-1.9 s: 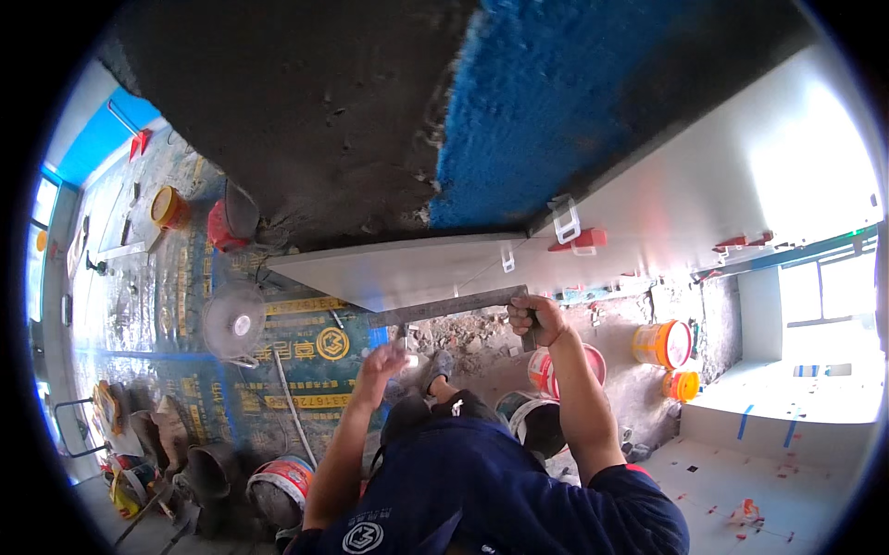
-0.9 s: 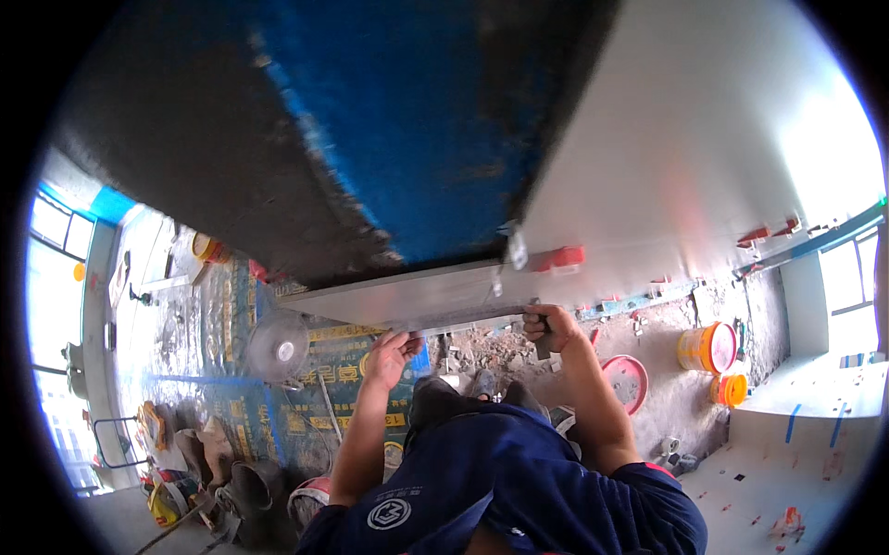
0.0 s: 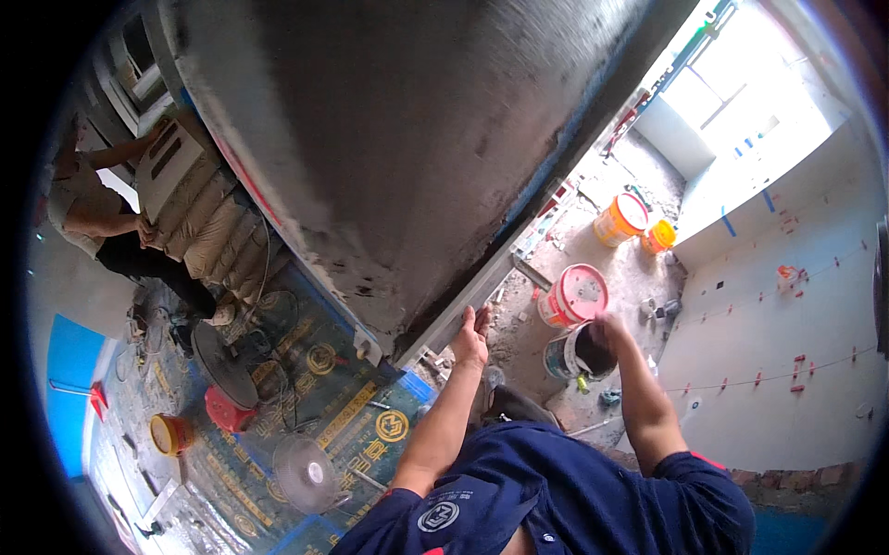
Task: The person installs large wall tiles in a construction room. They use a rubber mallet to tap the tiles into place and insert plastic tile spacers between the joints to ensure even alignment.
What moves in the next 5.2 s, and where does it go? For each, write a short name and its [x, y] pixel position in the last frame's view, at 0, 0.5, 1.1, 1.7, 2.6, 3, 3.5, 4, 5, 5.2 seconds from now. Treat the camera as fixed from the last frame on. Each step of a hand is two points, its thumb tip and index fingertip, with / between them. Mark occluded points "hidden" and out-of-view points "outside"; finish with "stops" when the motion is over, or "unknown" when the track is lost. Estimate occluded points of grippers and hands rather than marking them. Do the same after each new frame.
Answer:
metal try square: [493, 282] [508, 282] [496, 366] [395, 436] hidden hidden hidden hidden hidden hidden
white rubber mallet: [474, 385] [474, 385] [474, 385] [474, 385] [474, 385] [465, 386] [494, 389] [492, 392] [463, 358] [462, 361]
left hand: [467, 307]/[471, 303] [478, 307]/[483, 304] [466, 384]/[475, 382] [387, 433]/[384, 432] [368, 431]/[365, 437] [356, 377]/[342, 365] [390, 357]/[369, 345] [403, 353]/[383, 345] stops
right hand: [593, 316]/[594, 325] [611, 386]/[610, 391] [547, 399]/[543, 393] [524, 436]/[524, 431] [467, 401]/[448, 386] [460, 400]/[455, 396] [494, 401]/[494, 394] [502, 392]/[501, 388] [453, 349]/[455, 343] [453, 352]/[452, 348]

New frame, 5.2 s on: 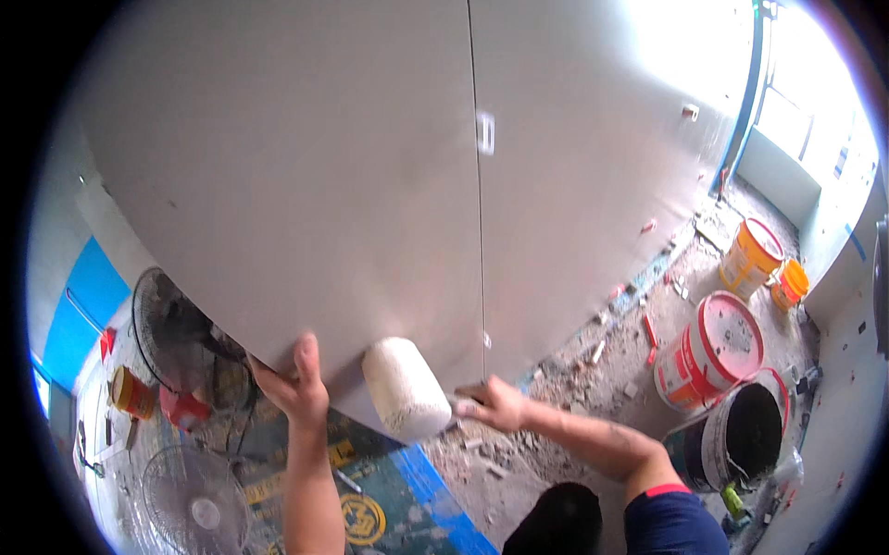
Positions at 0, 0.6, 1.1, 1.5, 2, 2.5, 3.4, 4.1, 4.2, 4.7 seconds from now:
white rubber mallet: [411, 391] [332, 264] [358, 174] outside hidden hidden outside outside outside outside
left hand: [296, 340]/[264, 318] [317, 337]/[275, 313] [234, 198]/[207, 181] [230, 165]/[205, 168] [163, 82]/[106, 107] unknown
right hand: [453, 409]/[460, 406] [386, 334]/[405, 323] [394, 276]/[404, 299] [321, 56]/[349, 83] outside/[364, 19] unknown

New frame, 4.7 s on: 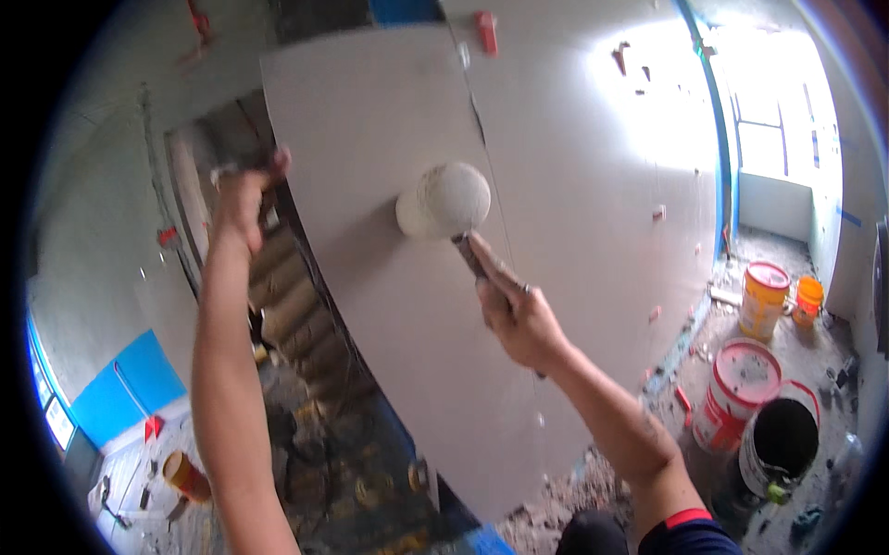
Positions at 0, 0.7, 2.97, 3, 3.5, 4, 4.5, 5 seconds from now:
white rubber mallet: [447, 208] [521, 432] [540, 489] [540, 491] [537, 490] [532, 483] [547, 479] [545, 498]
left hand: [279, 146]/[286, 155] [429, 418]/[379, 402] [432, 417]/[390, 413] [432, 416]/[390, 412] [424, 419]/[378, 417] stops
right hand: [487, 293]/[479, 245] [546, 448]/[570, 452] [561, 475]/[581, 460] [566, 479]/[584, 461] [571, 473]/[583, 450] [563, 454]/[577, 429] [559, 444]/[577, 421] [562, 459]/[579, 434]

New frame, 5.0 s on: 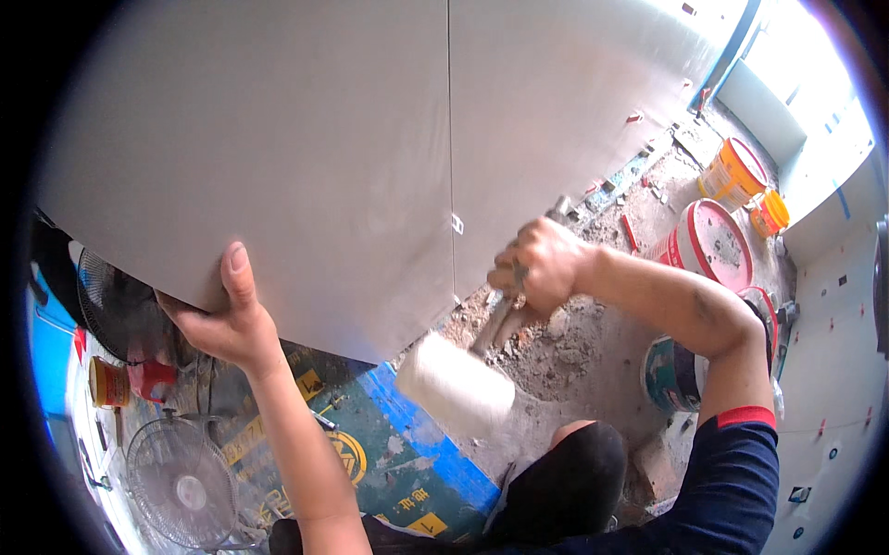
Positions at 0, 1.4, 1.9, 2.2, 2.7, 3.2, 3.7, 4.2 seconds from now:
white rubber mallet: [460, 379] [448, 360] [471, 428] stops
small tile shim: hidden hidden [484, 378] [438, 334] [427, 337] stops
left hand: [236, 247]/[171, 254] [228, 247]/[182, 254] [216, 252]/[173, 255] [193, 249]/[167, 243] [395, 366]/[396, 360] [383, 361]/[393, 352] [390, 354]/[393, 342] [384, 346]/[389, 337]
right hand: [486, 302]/[513, 262] [486, 369]/[512, 360] [477, 401]/[487, 396] [436, 344]/[442, 335] [427, 342]/[430, 339] stops

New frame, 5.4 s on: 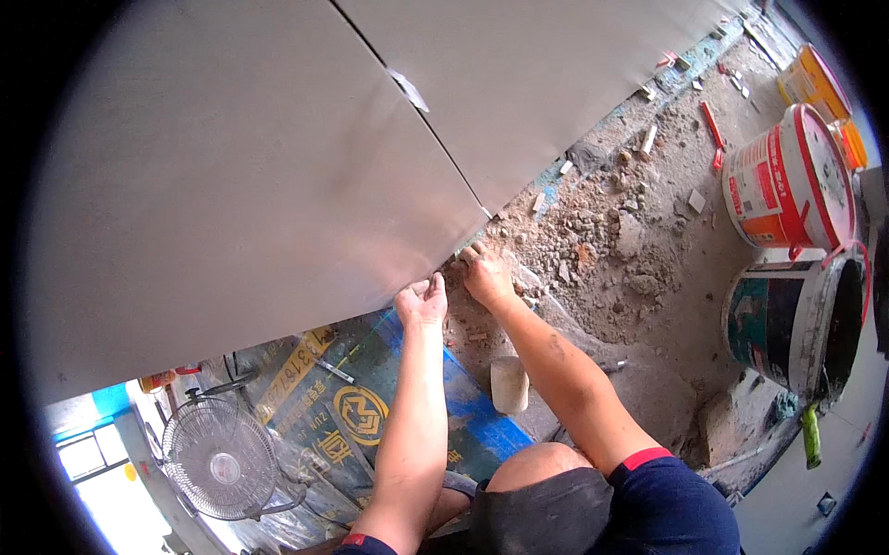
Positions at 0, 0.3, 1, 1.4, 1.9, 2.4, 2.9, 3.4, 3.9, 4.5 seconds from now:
white rubber mallet: [511, 384] [511, 384] [511, 384] [511, 384] [511, 384] [516, 383] [490, 410] [478, 386] [469, 386] [495, 368]
left hand: [410, 274]/[415, 264] [404, 333]/[401, 317] [381, 363]/[381, 343] [374, 356]/[379, 348] [364, 338]/[373, 351] [490, 366]/[486, 367] [490, 350]/[459, 332] [472, 330]/[457, 319] [468, 329]/[451, 319] [505, 392]/[486, 339]
right hand: [457, 264]/[460, 255] [458, 262]/[461, 251] [483, 229]/[478, 215] [506, 275]/[501, 270] [604, 316]/[608, 304] [501, 404]/[533, 352] [517, 432]/[479, 402] [502, 405]/[461, 378] [495, 401]/[468, 381] [493, 336]/[490, 333]

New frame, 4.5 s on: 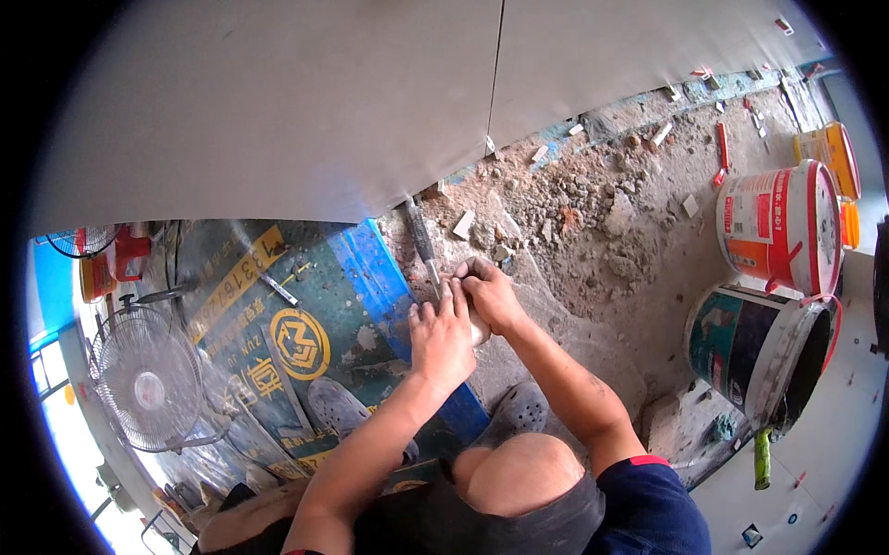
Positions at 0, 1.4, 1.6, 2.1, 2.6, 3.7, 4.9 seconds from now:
left hand: [462, 343]/[454, 279] [462, 346]/[462, 312] stops
right hand: [459, 280]/[456, 276] [441, 194]/[449, 189] [441, 195]/[448, 192] [445, 194]/[449, 192] [441, 194]/[445, 193] [450, 191]/[459, 192] [439, 194]/[444, 185]

